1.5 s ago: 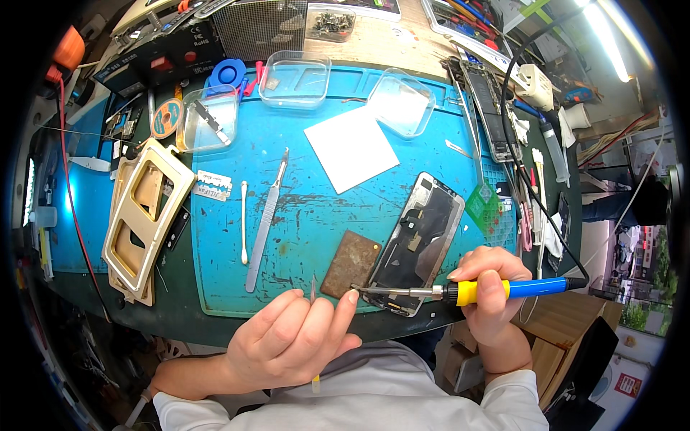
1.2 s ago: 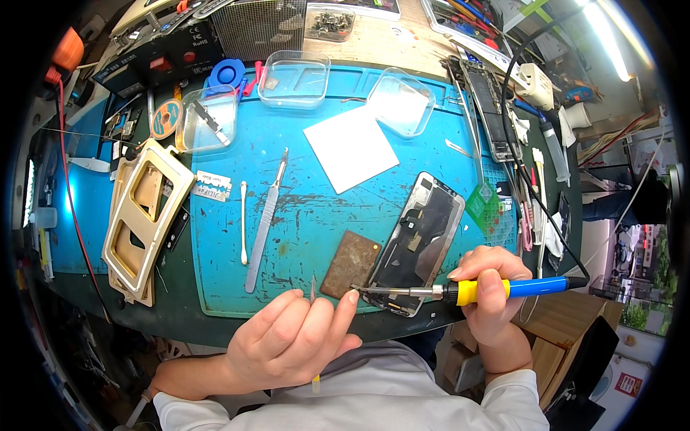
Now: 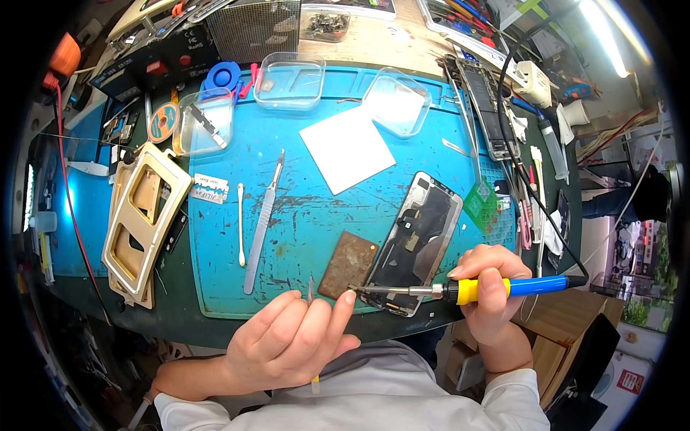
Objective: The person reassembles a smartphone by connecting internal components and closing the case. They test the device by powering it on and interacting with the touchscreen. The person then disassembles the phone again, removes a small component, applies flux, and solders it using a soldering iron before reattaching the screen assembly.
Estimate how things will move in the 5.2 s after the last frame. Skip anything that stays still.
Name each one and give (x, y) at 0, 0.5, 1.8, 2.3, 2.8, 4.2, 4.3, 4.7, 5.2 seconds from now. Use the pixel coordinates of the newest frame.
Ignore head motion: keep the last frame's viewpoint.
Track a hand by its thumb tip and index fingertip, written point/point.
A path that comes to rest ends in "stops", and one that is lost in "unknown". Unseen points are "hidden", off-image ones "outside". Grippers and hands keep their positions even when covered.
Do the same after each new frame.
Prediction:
blue and yellow soldering iron: (474, 290) (472, 290) (471, 291) (470, 291) (469, 290) (512, 292) (533, 277) hidden hidden
yellow-handled craft knife: (310, 300) hidden (311, 300) (311, 300) (311, 300) (238, 323) (254, 273) (258, 237) (251, 244)
right hand: (476, 273)/(453, 275) (472, 276)/(451, 276) (471, 278)/(449, 276) (467, 278)/(447, 277) (466, 277)/(447, 276) (545, 306)/(540, 289) (567, 318)/(561, 285) unknown

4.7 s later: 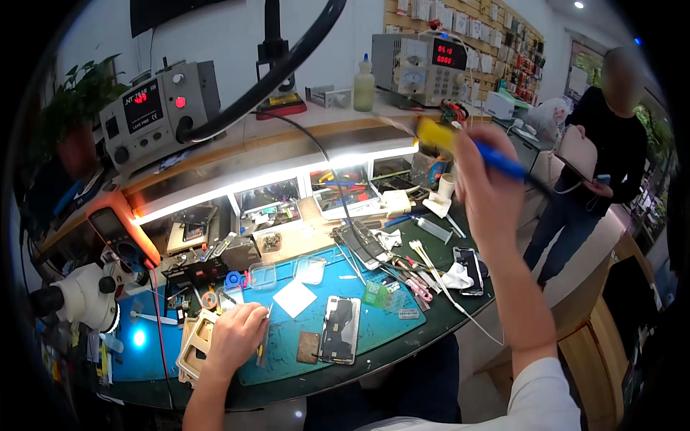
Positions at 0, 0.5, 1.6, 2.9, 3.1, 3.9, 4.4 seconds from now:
blue and yellow soldering iron: (453, 140) (285, 63) hidden hidden hidden (325, 86) hidden
phone screen assembly: (340, 330) (340, 330) (338, 328) (466, 320) (480, 333) (487, 320) (387, 299)
rusty brown metal plate: (308, 347) (308, 347) (306, 344) (151, 352) stops
open smartphone body: (361, 244) (361, 244) (361, 244) (361, 244) (361, 244) (375, 268) (346, 340)
left hand: (261, 324)/(260, 318) (265, 322)/(255, 321) (304, 361)/(301, 329) (266, 304)/(279, 286) (344, 261)/(375, 238) (363, 288)/(394, 243) (347, 359)/(345, 314)
right hand: (452, 143)/(446, 135) (282, 59)/(305, 60) (347, 326)/(363, 289) (465, 292)/(454, 296) (481, 306)/(472, 310) (488, 315)/(481, 301) (387, 300)/(383, 284)

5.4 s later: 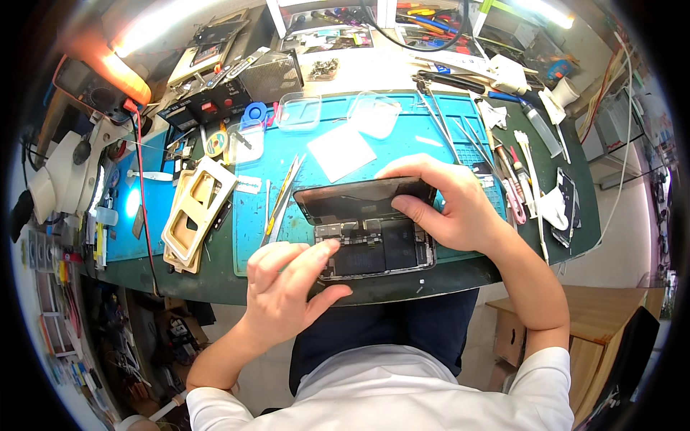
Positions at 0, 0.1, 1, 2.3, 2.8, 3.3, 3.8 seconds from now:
left hand: (344, 287)/(326, 247) (347, 285)/(333, 243) (347, 283)/(339, 234) (345, 281)/(343, 241) (337, 279)/(353, 245) (336, 275)/(340, 230) (336, 277)/(341, 237)

